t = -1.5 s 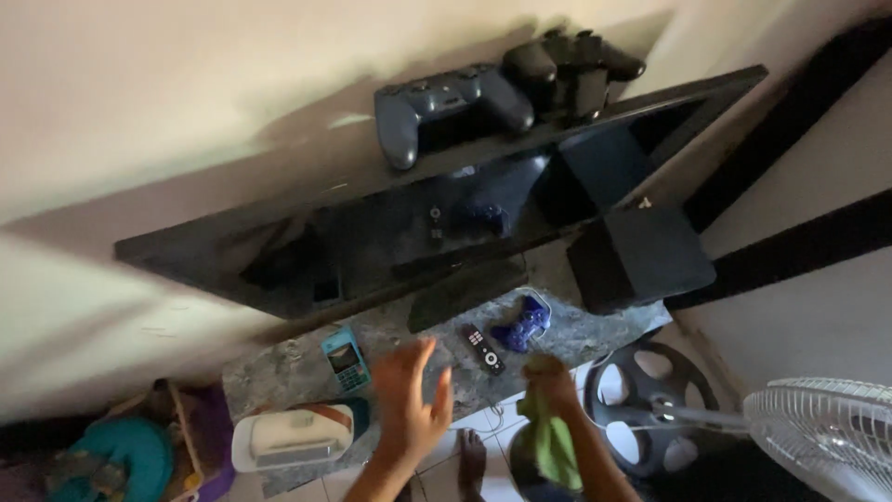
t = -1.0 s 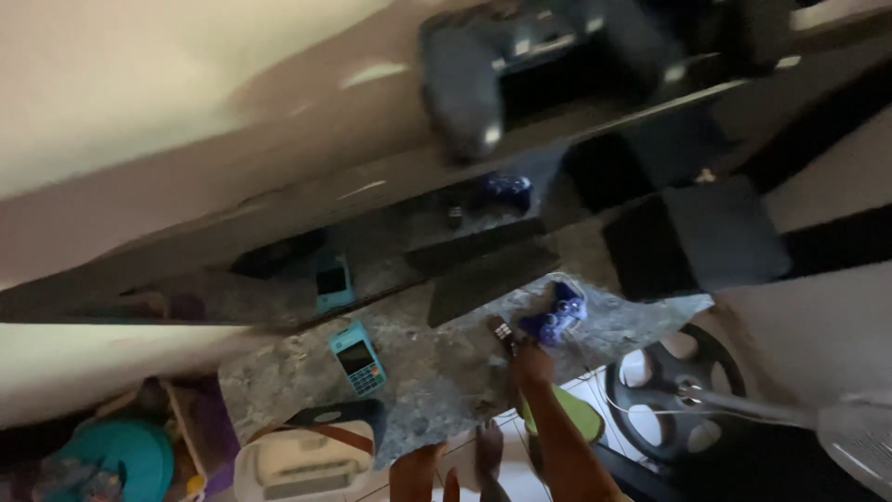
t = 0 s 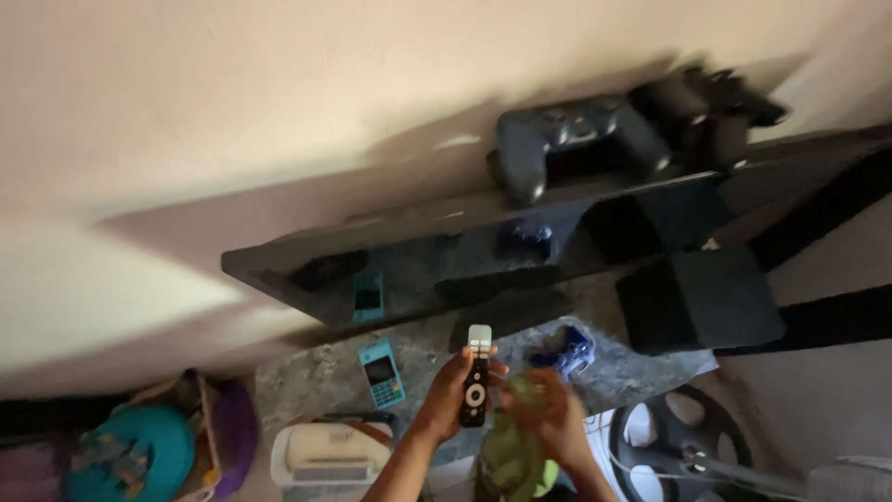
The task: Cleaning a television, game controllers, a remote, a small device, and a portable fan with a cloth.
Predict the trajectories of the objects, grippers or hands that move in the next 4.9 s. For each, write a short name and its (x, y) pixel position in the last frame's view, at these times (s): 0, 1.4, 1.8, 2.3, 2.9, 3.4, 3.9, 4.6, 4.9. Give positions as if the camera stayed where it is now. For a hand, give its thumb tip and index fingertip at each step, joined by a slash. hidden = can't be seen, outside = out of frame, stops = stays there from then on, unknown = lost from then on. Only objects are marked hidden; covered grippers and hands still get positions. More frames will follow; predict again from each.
green cloth: (510, 453) (549, 454) (533, 431) (514, 500) (511, 461) (528, 458) (518, 457) (512, 448) (519, 492)
black remote control: (477, 376) (528, 413) outside (494, 431) outside (538, 501) (475, 445) (499, 479) (520, 496)
left hand: (464, 348)/(493, 349) (471, 321)/(495, 345) (501, 350)/(518, 371) (452, 328)/(482, 329) (478, 343)/(507, 345) (500, 385)/(507, 361) (454, 329)/(468, 337) (445, 328)/(485, 339) (467, 334)/(501, 347)
right hand: (510, 397)/(524, 371) (520, 406)/(520, 400) (531, 333)/(532, 338) (480, 442)/(474, 435) (498, 352)/(504, 350) (505, 364)/(508, 357) (511, 367)/(513, 365) (528, 378)/(531, 378) (486, 423)/(486, 418)

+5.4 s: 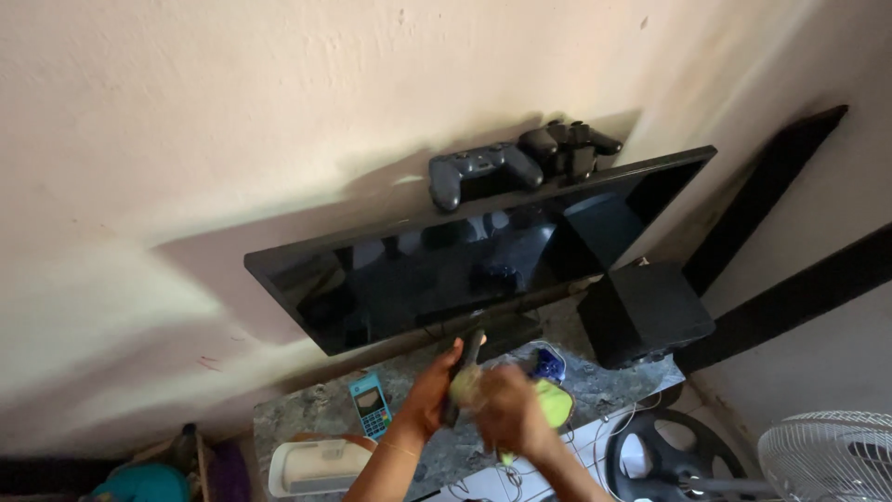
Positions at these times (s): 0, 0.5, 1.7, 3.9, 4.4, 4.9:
green cloth: (549, 406) (517, 427) (476, 493) hidden (470, 465) (463, 453)
black remote control: (461, 376) (452, 400) (434, 382) (419, 398) stops
light blue payment terminal: (371, 404) (371, 404) (371, 404) (371, 404) (367, 391) (428, 397)
left hand: (455, 342)/(482, 357) (451, 360)/(483, 367) (451, 380)/(454, 372) (417, 400)/(405, 398) (392, 393)/(365, 408) (442, 407)/(429, 405)
right hand: (482, 398)/(483, 387) (500, 344)/(504, 348) (463, 397)/(468, 390) unknown

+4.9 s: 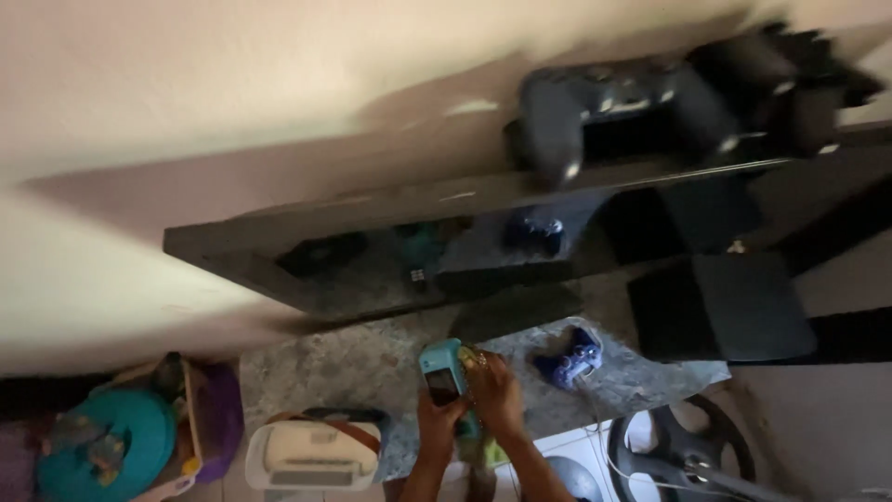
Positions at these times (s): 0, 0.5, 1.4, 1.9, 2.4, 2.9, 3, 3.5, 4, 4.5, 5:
green cloth: (479, 463) outside (537, 496) (601, 471) (574, 494) (594, 501) (586, 501) (479, 500) (476, 459) (522, 457) (496, 471)
light blue payment terminal: (445, 381) (450, 407) (485, 420) (474, 453) (479, 445) (484, 426) (479, 453) (457, 442) (457, 425) (511, 496) (437, 418)
left hand: (459, 393)/(443, 386) (468, 418)/(465, 388) (500, 407)/(477, 354) (501, 415)/(474, 368) (476, 380)/(486, 359) (458, 369)/(494, 363) (474, 382)/(487, 358) (436, 353)/(432, 328) (432, 352)/(437, 328) (534, 420)/(494, 368) (454, 364)/(442, 355)
right hand: (477, 367)/(478, 362) (498, 456)/(495, 450) (531, 411)/(542, 396) (492, 384)/(504, 383) (514, 381)/(526, 346) (478, 402)/(499, 350) (499, 378)/(529, 332) (508, 383)/(506, 363) (524, 358)/(507, 356) (583, 355)/(553, 352) (475, 412)/(478, 411)

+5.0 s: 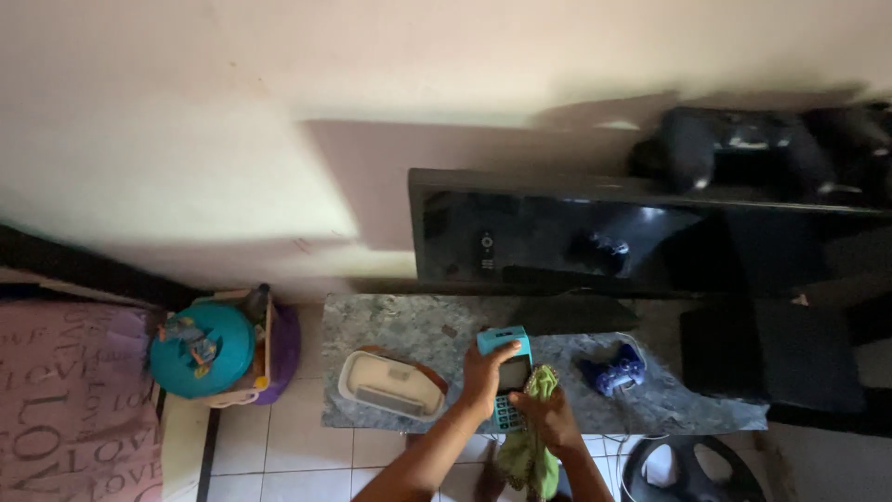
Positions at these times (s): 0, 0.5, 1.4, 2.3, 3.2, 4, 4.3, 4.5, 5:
green cloth: (527, 449) (487, 429) (472, 429) (481, 403) (669, 397) (614, 448) (597, 440) (586, 442) (586, 450)
light blue payment terminal: (509, 374) (463, 338) (441, 338) stops
navy and white portable fan: (392, 385) (392, 385) (398, 390) (415, 372) (583, 388) (607, 353) (609, 352) (614, 355) (597, 354)
left hand: (513, 345)/(500, 337) (482, 379)/(466, 359) (419, 439)/(428, 376) (430, 383)/(434, 334) (542, 373)/(515, 269) (560, 384)/(550, 320) (567, 393)/(553, 326) (572, 395)/(557, 328) (572, 386)/(543, 322)
right hand: (517, 394)/(518, 395) (476, 370)/(475, 373) (456, 364)/(473, 369) (471, 384)/(478, 354) (632, 388)/(656, 330) (632, 360)/(631, 365) (641, 360)/(635, 355) (637, 361)/(633, 353) (632, 365)/(635, 362)

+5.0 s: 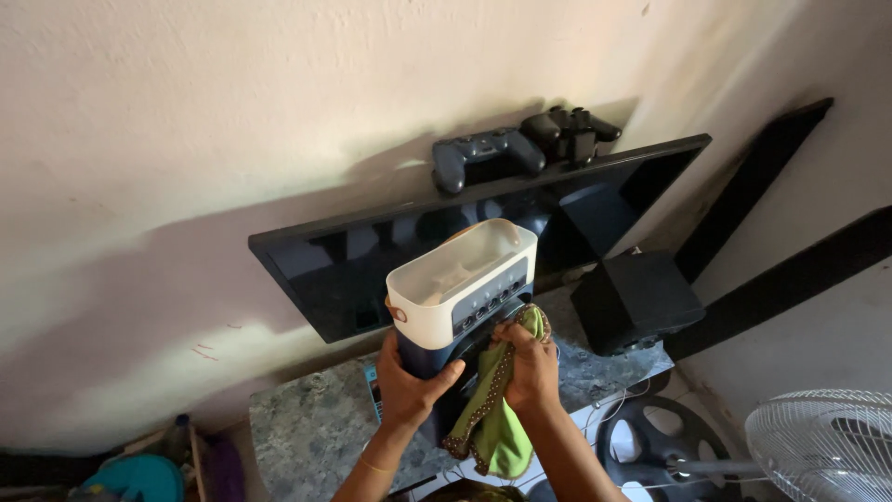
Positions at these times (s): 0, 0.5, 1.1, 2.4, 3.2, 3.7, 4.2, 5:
green cloth: (495, 411) (566, 379) (577, 360) (582, 337) (586, 332) (555, 390) (563, 377) (556, 381)
navy and white portable fan: (460, 328) (455, 344) (455, 349) (474, 362) (477, 361) (460, 348) (455, 345) (461, 332)
left hand: (458, 362)/(425, 322) (445, 349)/(426, 329) (443, 350)/(429, 332) (435, 349)/(433, 333) (432, 345)/(434, 336) (414, 331)/(417, 329) (404, 329)/(406, 324) (408, 306)/(380, 291)
right hand: (506, 329)/(506, 326) (491, 336)/(489, 312) (483, 344)/(483, 317) (497, 360)/(490, 334) (499, 356)/(486, 332) (518, 326)/(521, 306) (524, 336)/(530, 286) (530, 357)/(532, 304)

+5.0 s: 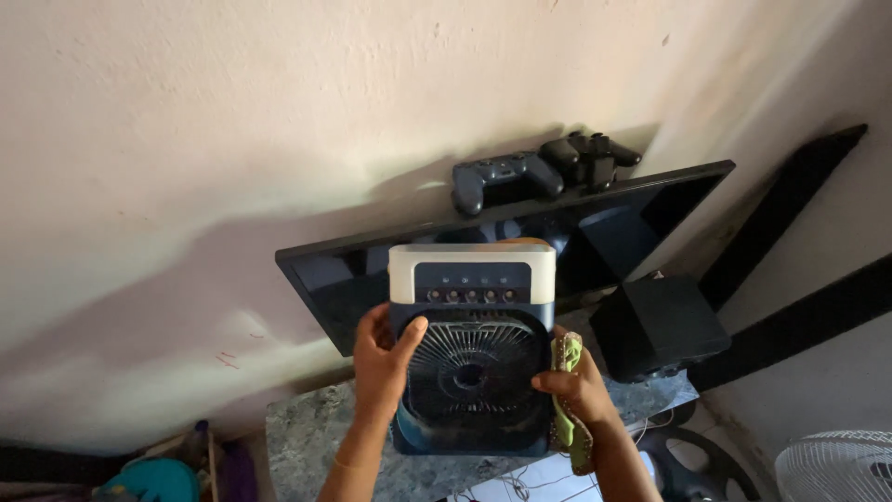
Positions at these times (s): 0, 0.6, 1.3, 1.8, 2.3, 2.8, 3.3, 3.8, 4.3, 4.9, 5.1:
green cloth: (566, 407) (559, 417) (551, 414) (562, 407) (566, 401) (565, 400) (612, 375) (563, 370) (555, 370) (576, 384) (574, 387)
navy and white portable fan: (471, 351) (474, 339) (476, 340) (487, 323) (491, 311) (489, 310) (473, 299) (468, 303) (468, 296) stops
left hand: (420, 322)/(394, 306) (470, 339)/(473, 320) (486, 339)/(472, 319) (410, 379)/(410, 340) (410, 382)/(412, 342) (412, 390)/(418, 343) (420, 386)/(408, 347) (415, 393)/(409, 359) (416, 391)/(407, 360) (422, 390)/(405, 356) (418, 396)/(396, 349)
right hand: (540, 381)/(544, 327) (534, 383)/(542, 325) (527, 385)/(539, 327) (546, 370)/(553, 325) (552, 360)/(561, 320) (548, 345)/(549, 325) (504, 391)/(501, 373) (490, 421)/(488, 384) (487, 428)/(479, 398) (486, 419)/(485, 387) (484, 429)/(484, 392)

